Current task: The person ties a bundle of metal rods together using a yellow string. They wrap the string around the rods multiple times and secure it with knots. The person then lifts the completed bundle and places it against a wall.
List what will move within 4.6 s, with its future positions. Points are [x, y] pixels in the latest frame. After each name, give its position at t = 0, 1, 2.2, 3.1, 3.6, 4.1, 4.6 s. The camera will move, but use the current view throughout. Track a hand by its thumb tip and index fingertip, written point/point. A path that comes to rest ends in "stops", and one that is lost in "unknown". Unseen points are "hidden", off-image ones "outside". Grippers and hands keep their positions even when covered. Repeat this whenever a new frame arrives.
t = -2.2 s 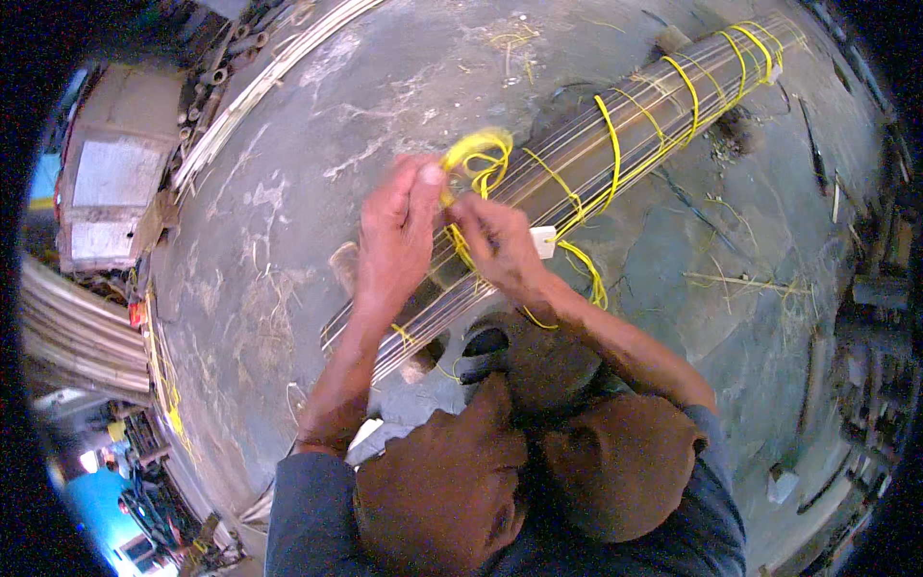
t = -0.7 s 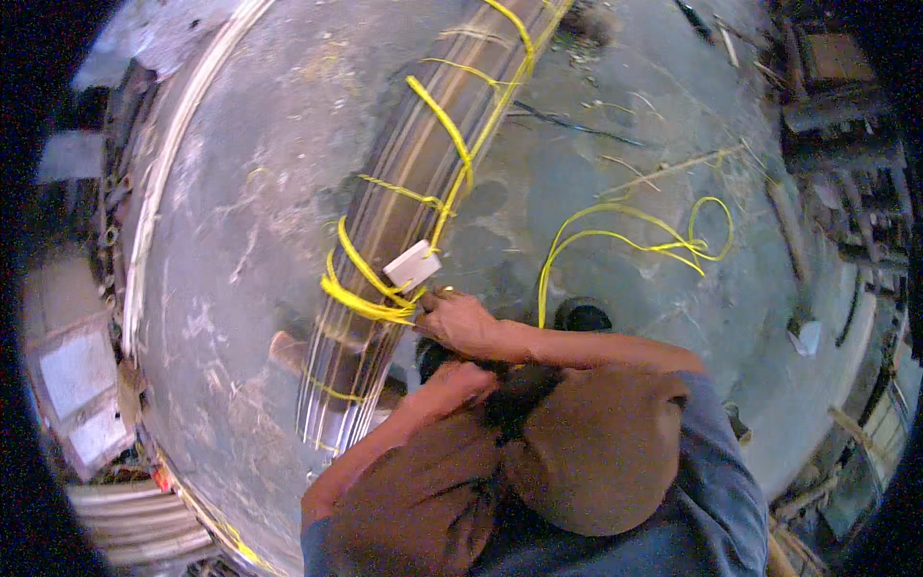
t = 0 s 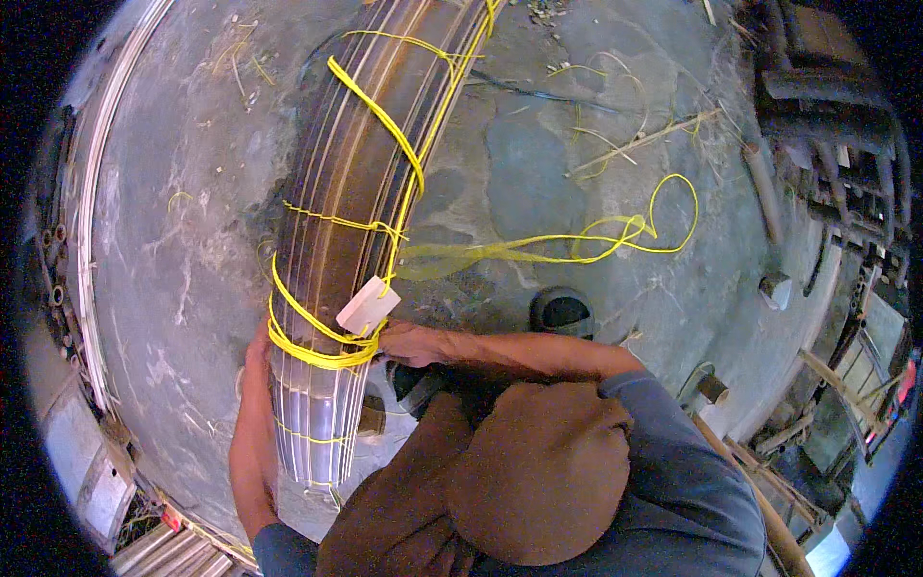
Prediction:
yellow string: [353, 346] [404, 321] [352, 349] [349, 257] [440, 227] [422, 186] [390, 36]
left hand: [274, 295]/[290, 294] [486, 372]/[482, 367] [296, 290]/[310, 303] [327, 271]/[323, 280] [388, 262]/[366, 271] [392, 210]/[376, 212] [328, 109]/[332, 117]
right hand: [384, 359]/[364, 352] [739, 126]/[744, 130] [383, 353]/[366, 342] [419, 253]/[391, 224] [722, 159]/[706, 108] [530, 180]/[506, 177] outside

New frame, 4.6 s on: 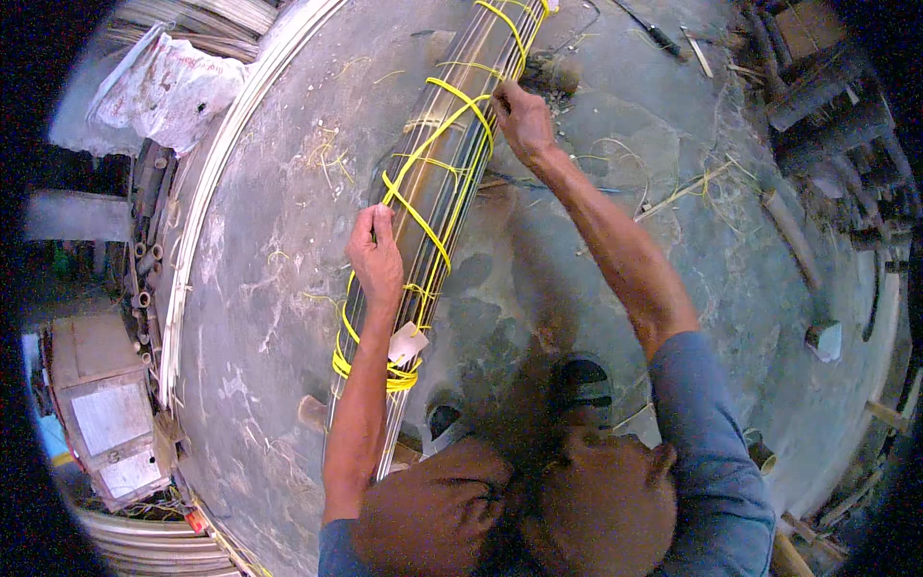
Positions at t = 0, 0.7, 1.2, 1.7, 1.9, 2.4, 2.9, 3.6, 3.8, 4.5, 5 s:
yellow string: [418, 156] [417, 162] [419, 165] [420, 165] [402, 182] [442, 173] [439, 190] [428, 191] [442, 182] stops
left hand: [380, 208]/[385, 213] [396, 206]/[398, 213] [396, 206]/[397, 213] [407, 202]/[391, 185] [474, 188]/[463, 147] [464, 202]/[470, 223] [488, 330]/[482, 331] [433, 194]/[395, 175] [422, 196]/[402, 176] [424, 199]/[405, 180] [422, 203]/[407, 186]
right hand: [496, 100]/[500, 98] [488, 112]/[491, 98] [482, 117]/[490, 118] [489, 155]/[499, 162] [486, 172]/[498, 178] [451, 63]/[454, 51] [447, 150]/[456, 152] [438, 191]/[434, 186] [432, 168]/[418, 160] [451, 180]/[429, 169] [443, 182]/[427, 179]

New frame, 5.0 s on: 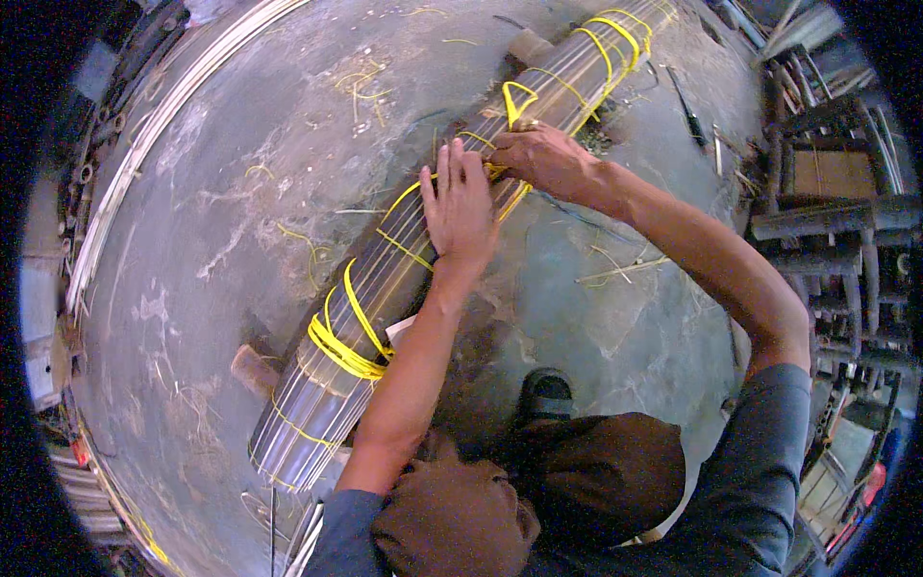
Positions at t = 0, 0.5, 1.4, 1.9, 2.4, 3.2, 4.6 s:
long bundle of brown rods: [433, 213] [433, 213] [448, 248] [416, 282] [360, 235] [627, 43] [534, 46]
yellow string: [499, 169] [513, 164] [479, 201] [455, 213] [476, 227] [606, 83] [568, 95]
left hand: [477, 182]/[470, 159] [491, 173]/[469, 144] [269, 478]/[283, 456] [261, 552]/[261, 520] [204, 393]/[191, 295] [641, 37]/outside [466, 116]/[437, 101]
right hand: [507, 172]/[491, 162] [567, 199]/[566, 187] [517, 201]/[488, 209] [501, 214]/[462, 219] [509, 199]/[500, 191] [639, 57]/[655, 48] [602, 59]/outside

